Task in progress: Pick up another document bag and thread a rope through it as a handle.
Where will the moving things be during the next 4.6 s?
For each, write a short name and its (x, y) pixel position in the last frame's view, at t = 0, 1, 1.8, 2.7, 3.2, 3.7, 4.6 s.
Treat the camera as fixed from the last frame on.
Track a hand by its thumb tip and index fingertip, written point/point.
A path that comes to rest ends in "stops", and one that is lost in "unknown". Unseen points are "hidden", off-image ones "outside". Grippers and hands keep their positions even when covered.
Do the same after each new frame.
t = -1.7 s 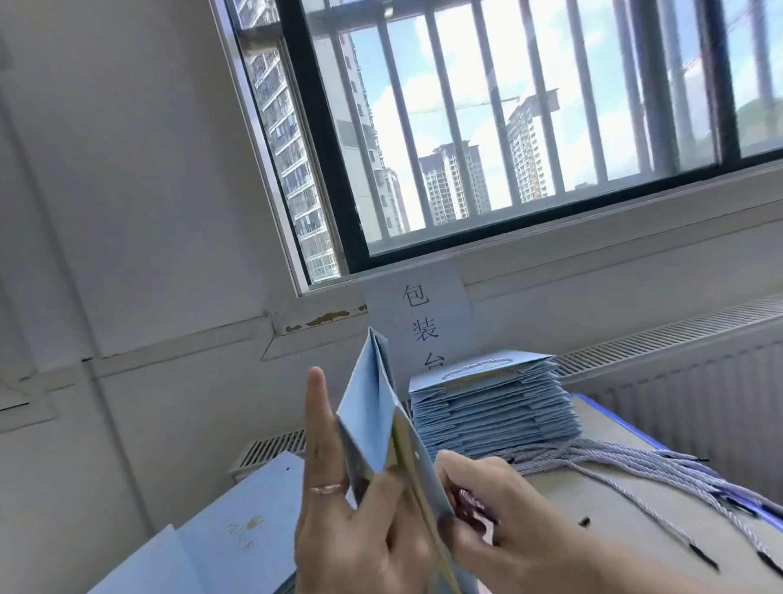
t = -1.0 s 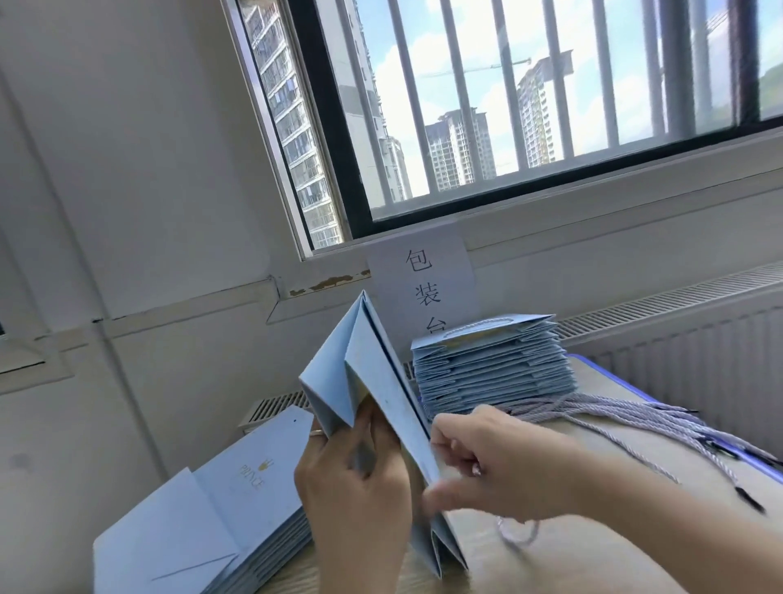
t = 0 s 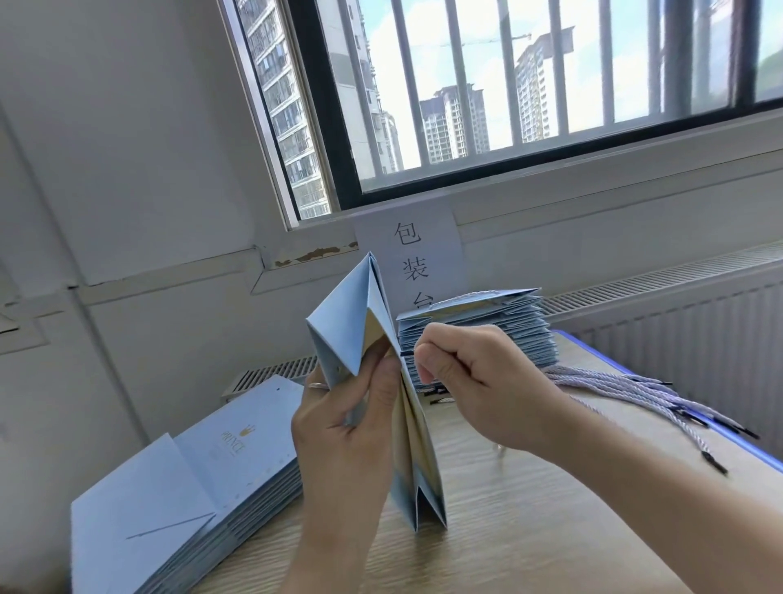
twisted lavender rope with black tips: (499, 449) (476, 365) (465, 370) (464, 356) (462, 357) (464, 356) (477, 384)
left hand: (394, 366)/(397, 339) (402, 390)/(408, 378) (404, 431)/(415, 435) (411, 449)/(435, 444) (418, 451)/(440, 446) (426, 451)/(443, 448) (432, 452)/(443, 453)
right hand: (416, 342)/(428, 377) (465, 345)/(496, 396) (481, 445)/(488, 428) (451, 447)/(455, 436) (448, 443)/(451, 437) (438, 437)/(440, 432) (436, 485)/(462, 455)

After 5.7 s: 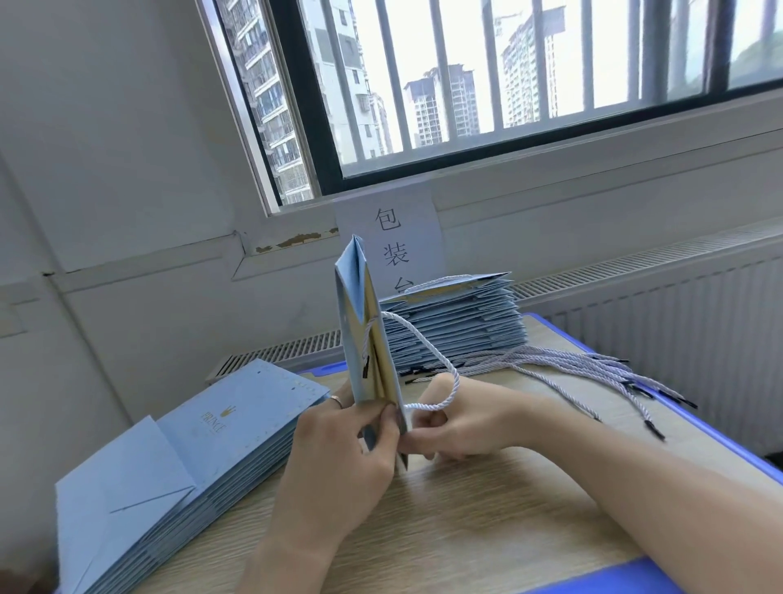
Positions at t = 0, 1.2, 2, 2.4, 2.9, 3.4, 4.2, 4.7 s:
light blue paper bag: (371, 345) (344, 350) (347, 351) (341, 349) (332, 348) (334, 352) (340, 350) (321, 335)
twisted lavender rope with black tips: (438, 354) (402, 361) (396, 350) (372, 363) (363, 373) (367, 374) (366, 369) hidden
left hand: (394, 411)/(404, 428) (358, 369)/(365, 379) (346, 352)/(353, 339) (356, 367)/(363, 369) (355, 387)/(362, 399) (358, 387)/(359, 427) (360, 399)/(361, 421) unknown
right hand: (397, 437)/(435, 453) (409, 451)/(435, 455) (383, 422)/(429, 436) (386, 423)/(435, 437) (384, 432)/(434, 444) (385, 434)/(436, 445) (378, 435)/(437, 446) (387, 400)/(438, 428)

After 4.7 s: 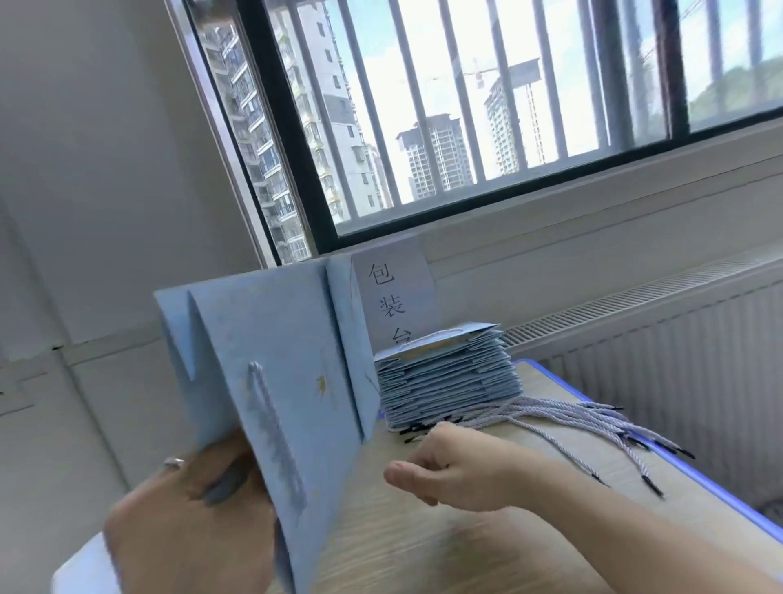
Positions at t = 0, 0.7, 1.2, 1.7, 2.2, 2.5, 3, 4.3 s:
light blue paper bag: (314, 409) (269, 389) (277, 401) (309, 440) (310, 435) (302, 444) (299, 449) (309, 448)
twisted lavender rope with black tips: hidden hidden hidden hidden hidden (524, 427) (462, 453) (403, 470)
right hand: (381, 471)/(436, 495) (357, 348)/(398, 392) (345, 481)/(406, 500) (350, 554)/(403, 555) (416, 434)/(409, 430) (417, 435)/(415, 432) (372, 409)/(358, 394) (370, 475)/(394, 476)

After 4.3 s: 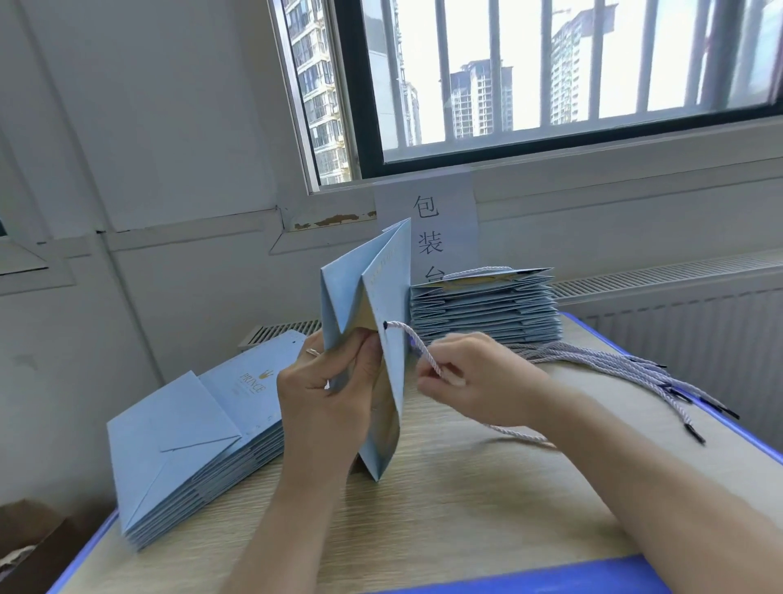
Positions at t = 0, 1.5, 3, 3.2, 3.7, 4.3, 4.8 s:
twisted lavender rope with black tips: (447, 382) (424, 351) (429, 362) (427, 360) (425, 361) (445, 350) (434, 347)
left hand: (379, 339)/(388, 328) (382, 408)/(401, 420) (398, 423)/(400, 439) (400, 416)/(410, 408) (397, 411)/(406, 407) (402, 431)/(408, 437) (400, 413)/(412, 407)
right hand: (415, 381)/(435, 387) (428, 410)/(429, 409) (405, 444)/(408, 415) (401, 438)/(408, 414) (398, 439)/(408, 412) (402, 447)/(419, 416) (396, 415)/(413, 411)

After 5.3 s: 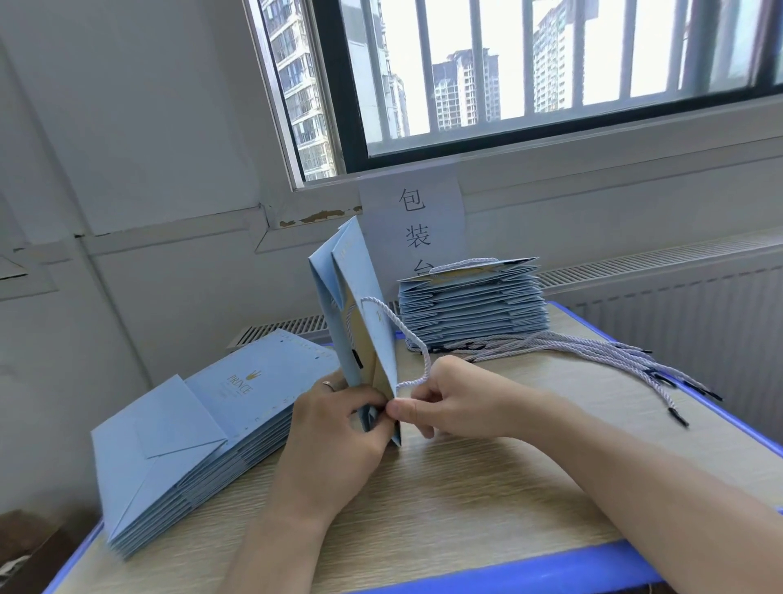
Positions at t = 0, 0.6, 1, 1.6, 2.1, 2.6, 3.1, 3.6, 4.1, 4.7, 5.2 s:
light blue paper bag: (361, 321) (363, 325) (361, 323) (352, 326) (353, 326) (352, 327) (352, 328) (352, 328) (347, 328) (356, 329) (312, 326)
twisted lavender rope with black tips: (414, 338) (412, 339) (402, 347) (391, 344) (380, 347) (377, 353) (378, 354) (378, 351) (376, 351) (377, 350) (323, 353)
left hand: (392, 417)/(400, 416) (366, 364)/(366, 352) (347, 327)/(351, 344) (359, 351)/(370, 361) (354, 346)/(362, 347) (366, 354)/(373, 346) (364, 355)/(373, 374) (365, 355)/(376, 369) (366, 357)/(374, 363) (329, 317)/(330, 327) (230, 274)/(246, 336)
right hand: (385, 404)/(433, 432) (404, 417)/(437, 434) (400, 417)/(443, 415) (389, 409)/(408, 445) (390, 411)/(424, 434) (394, 412)/(430, 429) (393, 413)/(428, 432) (397, 416)/(430, 433) (395, 414)/(430, 430) (386, 413)/(436, 419) (366, 398)/(413, 429)

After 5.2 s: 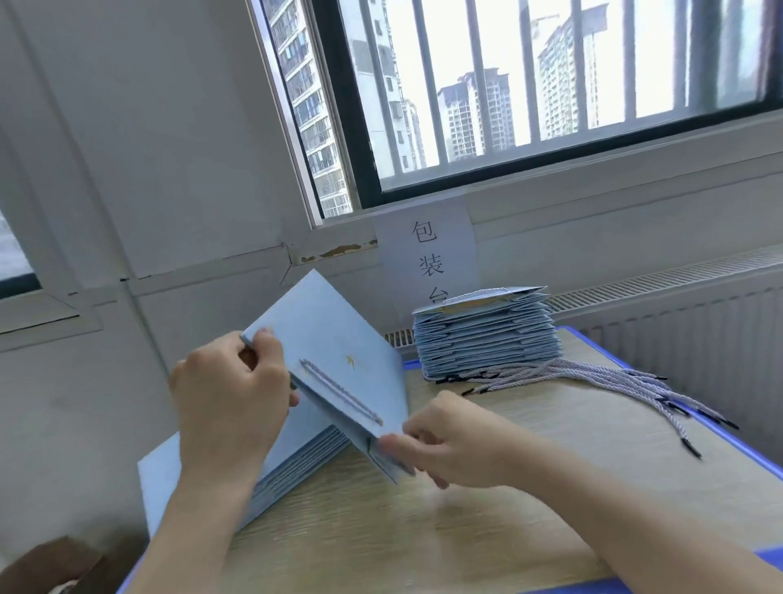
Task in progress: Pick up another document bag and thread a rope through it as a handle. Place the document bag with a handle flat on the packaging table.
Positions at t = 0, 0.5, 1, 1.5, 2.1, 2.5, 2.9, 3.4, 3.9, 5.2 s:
light blue paper bag: (330, 367) (314, 350) (327, 276) (336, 300) (343, 344) (350, 359) stops
twisted lavender rope with black tips: (341, 392) (323, 380) (337, 303) (340, 331) (342, 367) (348, 381) stops
stack of flat blue bags without handles: (257, 459) (257, 459) (257, 459) (244, 476) (221, 493) stops
left hand: (259, 326)/(272, 379) (239, 384)/(256, 389) (260, 368)/(281, 361) (338, 394)/(330, 392) (294, 382)/(290, 391) (330, 391)/(330, 379) (331, 390)/(330, 384) (342, 384)/(319, 396) (332, 392)/(325, 397) (350, 392)/(327, 392)
right hand: (381, 433)/(427, 462) (397, 375)/(397, 382) (402, 303)/(396, 303) (398, 311)/(388, 318) (398, 342)/(398, 364) (398, 362)/(403, 377) (364, 371)/(380, 372) (371, 375)/(388, 394) (400, 381)/(391, 390) (362, 378)/(375, 386)

